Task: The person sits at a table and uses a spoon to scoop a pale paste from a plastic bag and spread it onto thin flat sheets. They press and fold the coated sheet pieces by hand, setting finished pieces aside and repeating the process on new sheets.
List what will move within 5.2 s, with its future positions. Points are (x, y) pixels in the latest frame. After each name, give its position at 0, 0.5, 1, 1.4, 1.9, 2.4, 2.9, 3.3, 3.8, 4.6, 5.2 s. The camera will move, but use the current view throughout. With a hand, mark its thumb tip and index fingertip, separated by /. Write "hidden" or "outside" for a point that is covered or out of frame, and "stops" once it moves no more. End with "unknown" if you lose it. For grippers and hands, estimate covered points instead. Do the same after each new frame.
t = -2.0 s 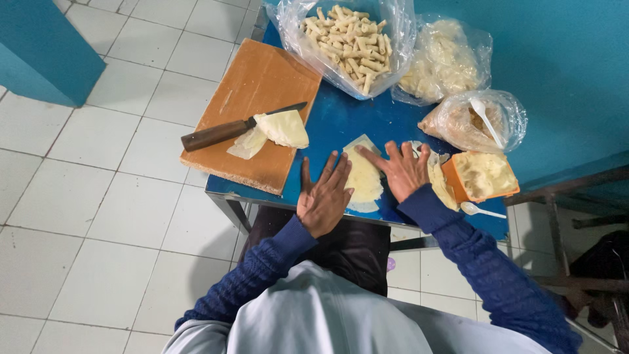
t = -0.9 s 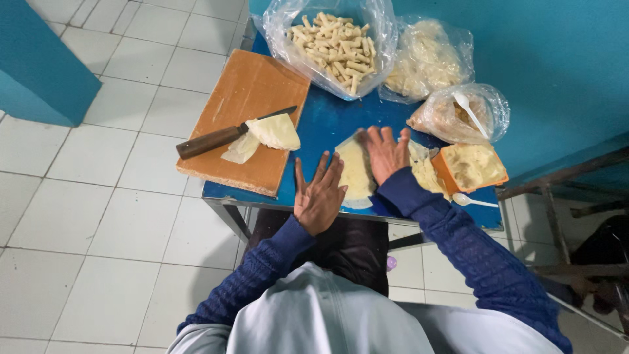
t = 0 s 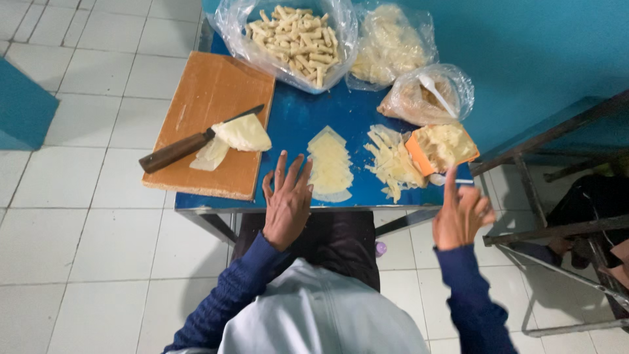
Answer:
white plastic spoon: (437, 94) (437, 94) (430, 91) (438, 92) (438, 108) (455, 101) (451, 103) (428, 122) (348, 184) stops
left hand: (309, 187)/(308, 160) (309, 188)/(301, 180) (312, 192)/(302, 186) (312, 193)/(303, 185) (315, 196)/(303, 190) (310, 190)/(305, 190) (310, 189)/(308, 188) (312, 189)/(310, 181) (312, 188)/(308, 173) (313, 185)/(310, 168) (313, 186)/(311, 168)
right hand: (450, 212)/(454, 171) (445, 166)/(448, 162) (440, 106)/(443, 96) (463, 96)/(453, 89) (446, 103)/(440, 100) (476, 100)/(472, 94) (469, 99)/(463, 94) (447, 128)/(442, 119) (367, 181)/(362, 177) stops

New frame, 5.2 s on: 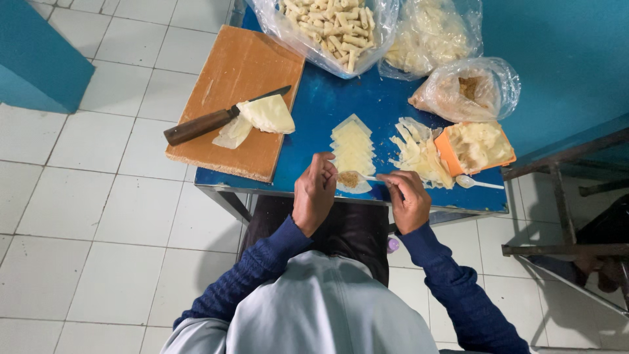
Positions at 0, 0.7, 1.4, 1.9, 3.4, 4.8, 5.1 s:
white plastic spoon: (367, 177) (457, 129) (478, 105) stops
left hand: (332, 174)/(332, 156) (336, 176)/(336, 159) (339, 192)/(341, 169) (339, 192)/(341, 172) (344, 177)/(342, 176) (346, 171)/(343, 170) (346, 175)/(344, 168)
right hand: (388, 180)/(383, 175) (478, 143)/(473, 134) (382, 186)/(386, 178) (373, 186)/(375, 181) (359, 172)/(362, 171) (351, 178)/(355, 173) (359, 177)/(356, 166)

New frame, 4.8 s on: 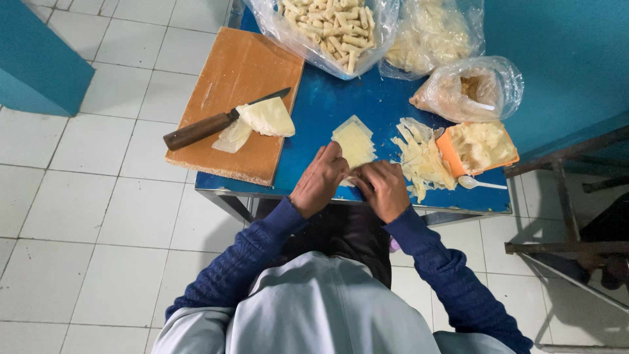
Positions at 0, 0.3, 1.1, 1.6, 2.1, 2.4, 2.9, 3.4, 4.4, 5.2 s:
white plastic spoon: (481, 105) (481, 105) (481, 105) (481, 105) (483, 105) (481, 99) (475, 100) (482, 103) (487, 95) (368, 172)
thin pale pastry wrapper: (351, 176) (351, 173) (354, 144) (372, 67) hidden hidden hidden hidden hidden hidden
left hand: (348, 172)/(344, 170) (347, 175)/(345, 169) (332, 184)/(345, 172) (332, 195)/(349, 174) (335, 193)/(350, 180) (330, 192)/(345, 177) (336, 183)/(322, 174) (333, 180)/(327, 175) (331, 176)/(330, 168) (337, 175)/(335, 162)
right hand: (352, 179)/(356, 174) (361, 178)/(357, 167) (362, 165)/(349, 133) (377, 59)/(384, 30) (492, 88)/(495, 91) (497, 92)/(491, 91) (490, 94)/(486, 88) (486, 100)/(488, 98) (512, 98)/(508, 94) (394, 177)/(389, 173)

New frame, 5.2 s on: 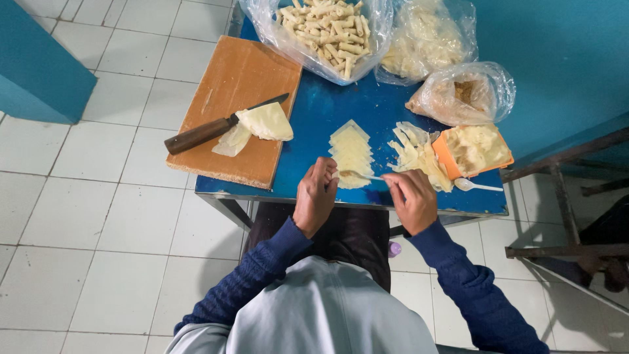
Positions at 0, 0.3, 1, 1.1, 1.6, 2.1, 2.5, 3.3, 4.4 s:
white plastic spoon: (366, 176) (368, 182) (475, 100) (473, 108) stops
thin pale pastry wrapper: (352, 178) (352, 178) (352, 178) (352, 178) (352, 179) (350, 181) (351, 174) (346, 176) (349, 141)
left hand: (335, 179)/(333, 166) (334, 178)/(333, 165) (340, 192)/(339, 169) (340, 187)/(340, 168) (340, 191)/(341, 171) (345, 193)/(344, 174) (342, 177)/(343, 175) (342, 173)/(340, 173) (345, 198)/(347, 174)
right hand: (391, 181)/(387, 177) (397, 189)/(389, 183) (481, 111)/(485, 97) (437, 139)/(441, 137) (366, 183)/(368, 177) (362, 189)/(361, 177) (355, 171)/(359, 170) (351, 179)/(354, 175) (361, 160)/(347, 125)

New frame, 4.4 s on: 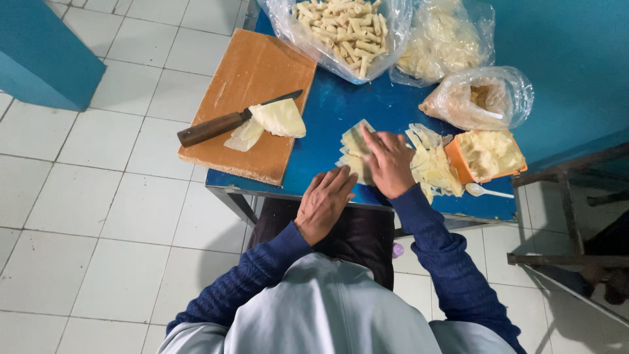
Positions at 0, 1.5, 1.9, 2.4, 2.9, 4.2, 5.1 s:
torn pastry wrapper scrap: hidden (427, 166) (419, 181) (394, 186) (390, 187) (345, 177) (360, 198)
left hand: (352, 197)/(355, 174) (373, 189)/(376, 171) (413, 182)/(411, 174) (393, 175)/(392, 180) (377, 168)/(380, 173) (352, 177)/(345, 173) (360, 206)/(356, 190)
right hand: (369, 160)/(357, 124) (451, 153)/(442, 152) (431, 165)/(424, 165) (411, 181)/(415, 176) (409, 179)/(407, 181) (438, 168)/(440, 153) (369, 194)/(370, 179)

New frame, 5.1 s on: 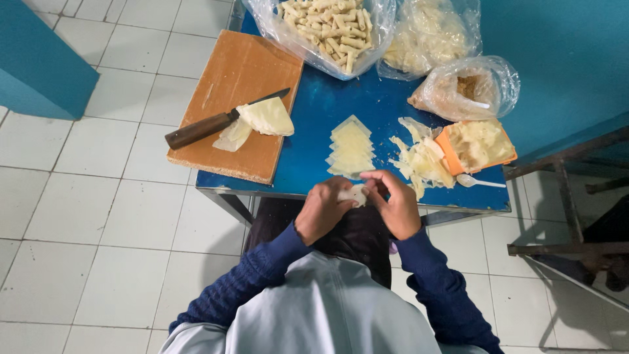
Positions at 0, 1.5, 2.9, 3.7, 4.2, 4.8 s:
white plastic spoon: (476, 103) (466, 94) (466, 102) (396, 149) (373, 164) (410, 150)
torn pastry wrapper scrap: (354, 195) (354, 164) stops
left hand: (355, 203)/(350, 187) (343, 165)/(343, 162) (335, 171)/(330, 166) (335, 167)/(330, 159) stops
right hand: (363, 190)/(363, 174) (482, 95)/(475, 98) (476, 90)/(474, 90) (423, 158)/(416, 151) (397, 166)/(397, 163) (439, 167)/(435, 159)

